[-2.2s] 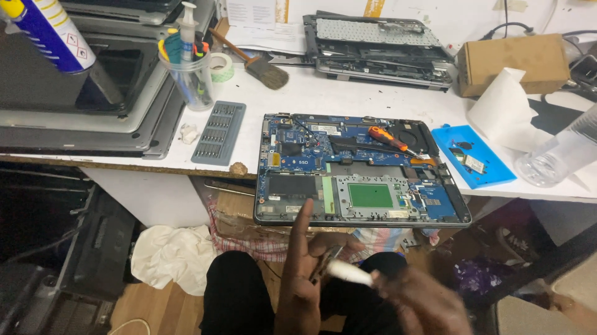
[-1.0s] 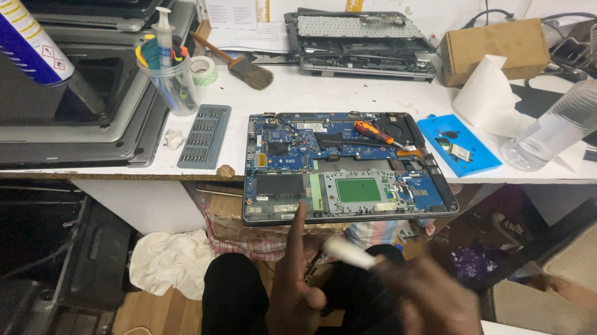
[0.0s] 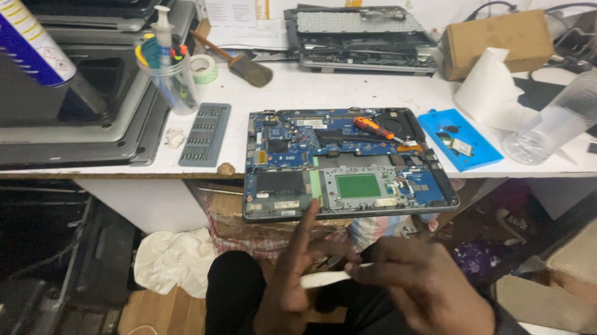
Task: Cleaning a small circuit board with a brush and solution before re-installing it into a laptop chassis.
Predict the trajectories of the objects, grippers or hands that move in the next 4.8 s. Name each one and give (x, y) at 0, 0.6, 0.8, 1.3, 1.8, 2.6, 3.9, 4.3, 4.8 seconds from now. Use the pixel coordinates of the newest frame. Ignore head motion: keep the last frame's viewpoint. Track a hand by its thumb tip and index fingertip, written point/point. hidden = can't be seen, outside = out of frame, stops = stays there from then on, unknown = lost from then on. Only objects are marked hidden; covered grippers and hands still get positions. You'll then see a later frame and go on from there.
white toothbrush: (338, 275) (409, 280) (374, 281) (396, 304) (403, 250) (373, 262) (379, 257) stops
small circuit board with ports: (326, 266) (334, 270) (344, 265) (351, 269) (342, 250) (332, 257) (342, 261) stops
left hand: (307, 292)/(318, 209) (304, 270)/(317, 209) (330, 280)/(331, 218) (361, 279)/(366, 267) (335, 252)/(347, 238) (333, 258)/(334, 242) (343, 260)/(355, 246) (341, 262)/(348, 249) (346, 265)/(350, 259)
right hand: (379, 282)/(348, 277) (368, 292)/(365, 279) (339, 290)/(344, 290) (375, 275)/(364, 266) (395, 260)/(388, 238) (375, 269)/(370, 269) (389, 265)/(381, 247) (397, 261)/(385, 243) (397, 264)/(384, 246)

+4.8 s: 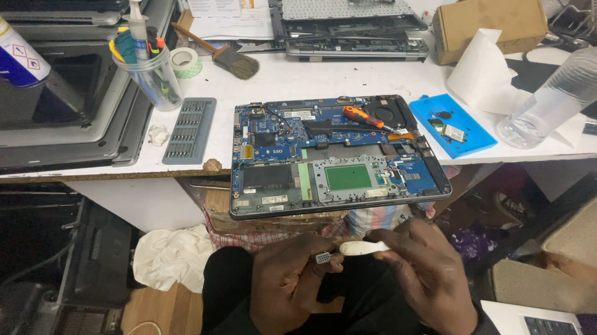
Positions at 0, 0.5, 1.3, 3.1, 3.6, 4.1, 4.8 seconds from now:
white toothbrush: (373, 248) (367, 237) (403, 190) (498, 163) (483, 223) (475, 159) (398, 84)
small circuit board with ports: (327, 256) (318, 247) (297, 200) (335, 194) (354, 178) (372, 164) (369, 128)
left hand: (333, 256)/(337, 250) (319, 243)/(331, 230) (290, 205)/(303, 191) (317, 202)/(333, 185) (388, 172)/(417, 216) (349, 160)/(360, 160) (353, 122)/(361, 115)
right hand: (387, 253)/(373, 234) (380, 239)/(362, 222) (400, 202)/(395, 183) (491, 169)/(492, 156) (430, 235)/(400, 226) (453, 177)/(446, 167) (412, 91)/(406, 81)

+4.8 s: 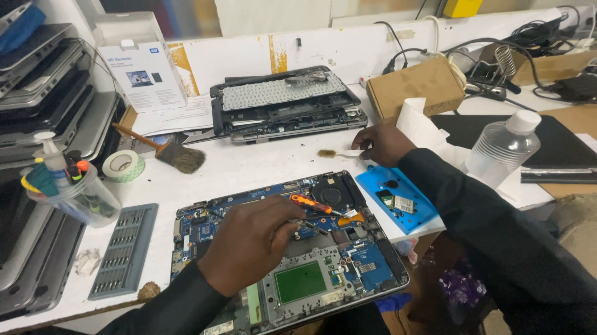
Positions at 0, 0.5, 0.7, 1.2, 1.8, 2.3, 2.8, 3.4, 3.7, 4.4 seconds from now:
small circuit board with ports: (312, 228) (365, 198) (372, 199) (366, 206) (369, 212) (363, 217) (368, 212) (376, 212) (378, 212) (372, 220)
left hand: (295, 225)/(303, 214) (355, 194)/(359, 186) (364, 199)/(367, 187) (354, 185)/(363, 180) (357, 201)/(366, 190) (357, 210)/(358, 196) (356, 202)/(360, 193) (373, 199)/(368, 198) (356, 186)/(362, 184) (360, 200)/(365, 197)
right hand: (361, 157)/(354, 149) (370, 197)/(360, 187) (380, 210)/(371, 192) (373, 211)/(360, 190) (376, 213)/(364, 186) (369, 217)/(359, 193) (374, 212)/(365, 187) (381, 214)/(372, 191) (382, 212)/(373, 190) (375, 217)/(365, 196)

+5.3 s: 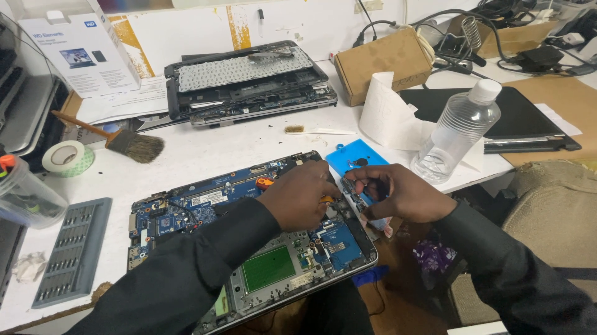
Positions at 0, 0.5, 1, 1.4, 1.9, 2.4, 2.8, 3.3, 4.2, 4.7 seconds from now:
right hand: (362, 218)/(348, 184) (356, 216)/(346, 187) (350, 215)/(340, 186) (354, 215)/(339, 185) stops

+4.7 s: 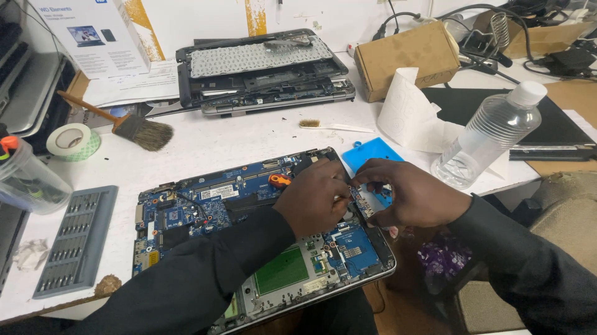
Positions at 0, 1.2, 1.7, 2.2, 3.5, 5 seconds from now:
right hand: (369, 222)/(352, 184) (369, 223)/(353, 184) (366, 224)/(353, 185) (368, 226)/(355, 180) (367, 228)/(354, 176) (366, 218)/(361, 197)

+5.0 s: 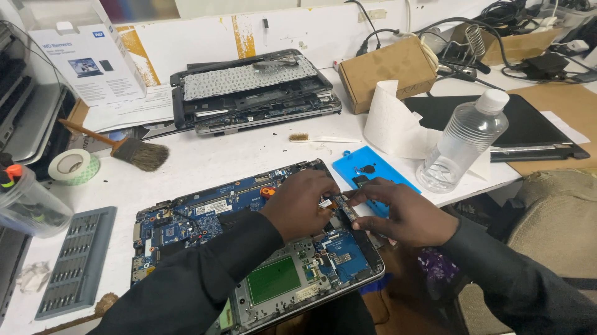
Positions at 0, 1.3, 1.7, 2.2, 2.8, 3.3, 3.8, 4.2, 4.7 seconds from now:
left hand: (329, 210)/(336, 192) (339, 213)/(352, 203) (334, 223)/(338, 214) (325, 217)/(324, 216) (331, 217)/(332, 213) (330, 214)/(339, 199) (332, 211)/(339, 199) (329, 208)/(338, 197) (327, 207)/(337, 189)
right hand: (352, 224)/(348, 204) (368, 224)/(359, 212) (359, 245)/(359, 222) (360, 236)/(352, 220) (359, 237)/(352, 218) (344, 226)/(345, 217) (348, 229)/(346, 214) (353, 234)/(344, 224) (356, 237)/(346, 223)

